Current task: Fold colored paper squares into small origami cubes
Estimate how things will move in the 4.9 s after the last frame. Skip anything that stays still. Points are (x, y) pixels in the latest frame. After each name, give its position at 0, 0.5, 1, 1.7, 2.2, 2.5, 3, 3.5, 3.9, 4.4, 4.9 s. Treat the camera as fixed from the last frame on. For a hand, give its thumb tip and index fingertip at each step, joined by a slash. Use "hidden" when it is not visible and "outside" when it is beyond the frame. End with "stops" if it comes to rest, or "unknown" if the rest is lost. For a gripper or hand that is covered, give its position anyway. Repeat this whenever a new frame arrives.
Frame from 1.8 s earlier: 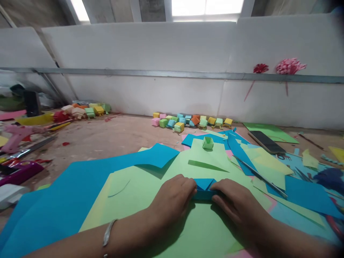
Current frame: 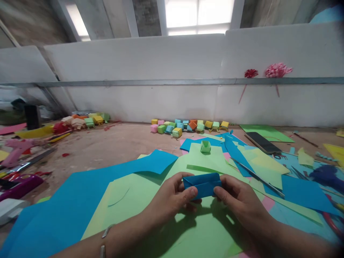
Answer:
small folded blue paper: (203, 186) (201, 187) (204, 191) (204, 196) (204, 195) (204, 195) (207, 183) (208, 181) (207, 183) (205, 183) (203, 179)
left hand: (201, 187)/(195, 179) (205, 200)/(198, 189) (205, 198)/(199, 197) (203, 196)/(200, 204) (206, 201)/(203, 208) (203, 202)/(199, 210) (199, 196)/(186, 186) (196, 194)/(191, 191) (198, 199)/(189, 198) (195, 189)/(185, 195) (194, 187)/(185, 194)
right hand: (213, 187)/(214, 193) (211, 193)/(212, 193) (209, 190)/(214, 200) (208, 195)/(208, 197) (209, 187)/(209, 201) (208, 191)/(208, 204) (214, 179)/(212, 192) (215, 177)/(212, 190) (214, 178)/(211, 193) (213, 183)/(210, 195) (211, 189)/(211, 194)

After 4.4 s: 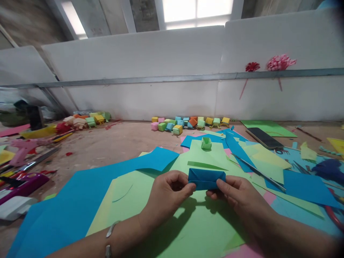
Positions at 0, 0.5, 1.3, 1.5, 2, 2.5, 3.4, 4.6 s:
small folded blue paper: (206, 179) (204, 175) (205, 178) (206, 181) (205, 186) (204, 188) (200, 191) (214, 206)
left hand: (196, 185)/(186, 190) (195, 183)/(186, 190) (195, 184)/(185, 186) (196, 186)/(185, 185) (197, 185)/(197, 178) (192, 186)/(196, 186) (216, 202)/(216, 177) (219, 217)/(218, 206)
right hand: (214, 178)/(211, 190) (212, 185)/(212, 189) (212, 183)/(218, 171) (213, 178)/(212, 173) (213, 183)/(208, 179) (217, 187)/(214, 191) (206, 198)/(208, 207) (225, 203)/(229, 217)

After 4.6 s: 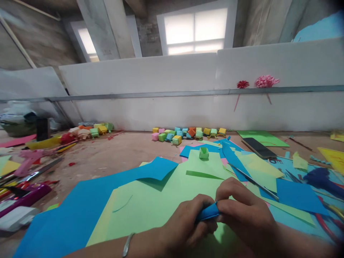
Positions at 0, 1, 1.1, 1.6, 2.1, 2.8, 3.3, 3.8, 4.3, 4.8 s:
small folded blue paper: (209, 212) (213, 211) (214, 214) (217, 214) (210, 218) (209, 204) (211, 204) (212, 207) (211, 210) (206, 195)
slim silver and black pen: (256, 183) (256, 183) (256, 183) (256, 183) (256, 183) (256, 183) (256, 183) (256, 183) (256, 183) (244, 177)
left hand: (213, 223)/(213, 213) (215, 220)/(213, 234) (216, 224)/(214, 234) (218, 222)/(208, 222) (214, 217)/(202, 218) (214, 212)/(202, 211) (211, 208)/(201, 213) (210, 211)/(204, 216) (213, 212)/(205, 217) (199, 195)/(199, 200)
right hand: (218, 209)/(221, 222) (218, 211)/(222, 218) (220, 215)/(225, 226) (215, 217)/(220, 216) (216, 209)/(215, 208) (218, 203)/(220, 203) (217, 200)/(221, 201) (214, 206)/(214, 202) (215, 206)/(220, 213) (247, 174)/(239, 176)

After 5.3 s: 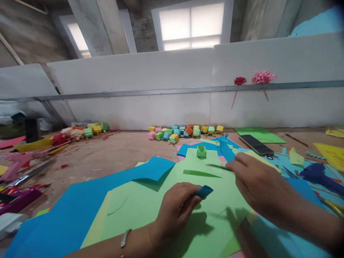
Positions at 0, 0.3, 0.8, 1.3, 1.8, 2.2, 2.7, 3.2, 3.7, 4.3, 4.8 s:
small folded blue paper: (203, 192) (203, 193) (205, 196) (210, 204) (211, 206) (205, 198) (207, 201) (208, 202) (201, 193) (201, 188) (202, 183)
slim silver and black pen: (226, 168) (255, 186) (258, 190) (255, 196) (254, 195) (245, 176) (254, 177) stops
left hand: (200, 197)/(204, 194) (201, 197)/(206, 195) (201, 199)/(206, 196) (206, 206)/(212, 197) (210, 207)/(215, 206) (202, 198)/(205, 203) (206, 202)/(209, 204) (209, 203)/(203, 214) (199, 192)/(200, 190) (197, 191)/(196, 197) (178, 176)/(185, 183)
right hand: (240, 171)/(232, 175) (247, 189)/(247, 205) (254, 201)/(249, 209) (256, 219)/(241, 217) (251, 211)/(243, 214) (248, 176)/(241, 180) (213, 205)/(209, 196) (215, 193)/(216, 207) (216, 186)/(209, 192) (219, 179)/(212, 184) (219, 177)/(214, 181)

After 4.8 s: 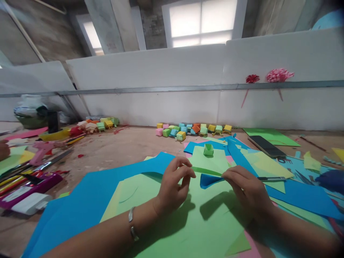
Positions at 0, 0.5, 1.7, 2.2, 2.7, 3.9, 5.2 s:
small folded blue paper: (210, 181) (209, 179) (206, 180) (205, 180) (205, 181) (208, 183) (201, 183)
left hand: (187, 172)/(193, 179) (197, 179)/(197, 181) (196, 180)/(196, 178) (198, 180)/(196, 179) (197, 179)/(195, 180) (204, 186)/(196, 184) (212, 187)/(216, 190)
right hand: (228, 176)/(222, 179) (229, 178)/(222, 179) (225, 186)/(219, 185) (222, 185)/(219, 185) (222, 185)/(219, 185) (226, 182)/(220, 183) (220, 209)/(211, 206)

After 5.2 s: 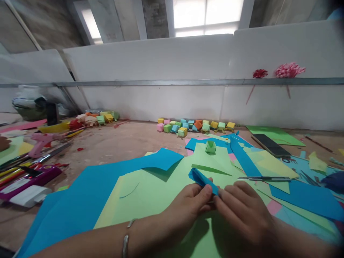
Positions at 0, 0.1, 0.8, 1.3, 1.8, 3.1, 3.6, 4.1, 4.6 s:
small folded blue paper: (204, 181) (202, 182) (209, 197) (214, 202) (221, 205) (220, 197) (221, 197) (214, 195) (213, 200)
left hand: (217, 187)/(219, 190) (218, 191)/(217, 181) (192, 197)/(212, 178) (193, 204)/(217, 187) (216, 207)/(227, 211) (223, 202)/(228, 207) (225, 202)/(231, 205) (208, 193)/(212, 197) (204, 197)/(212, 197)
right hand: (225, 210)/(214, 206) (224, 221)/(209, 211) (228, 199)/(221, 194) (233, 214)/(222, 206) (233, 199)/(230, 211) (222, 201)/(227, 204) (224, 193)/(233, 200) (225, 188)/(228, 198) (222, 190)/(222, 199)

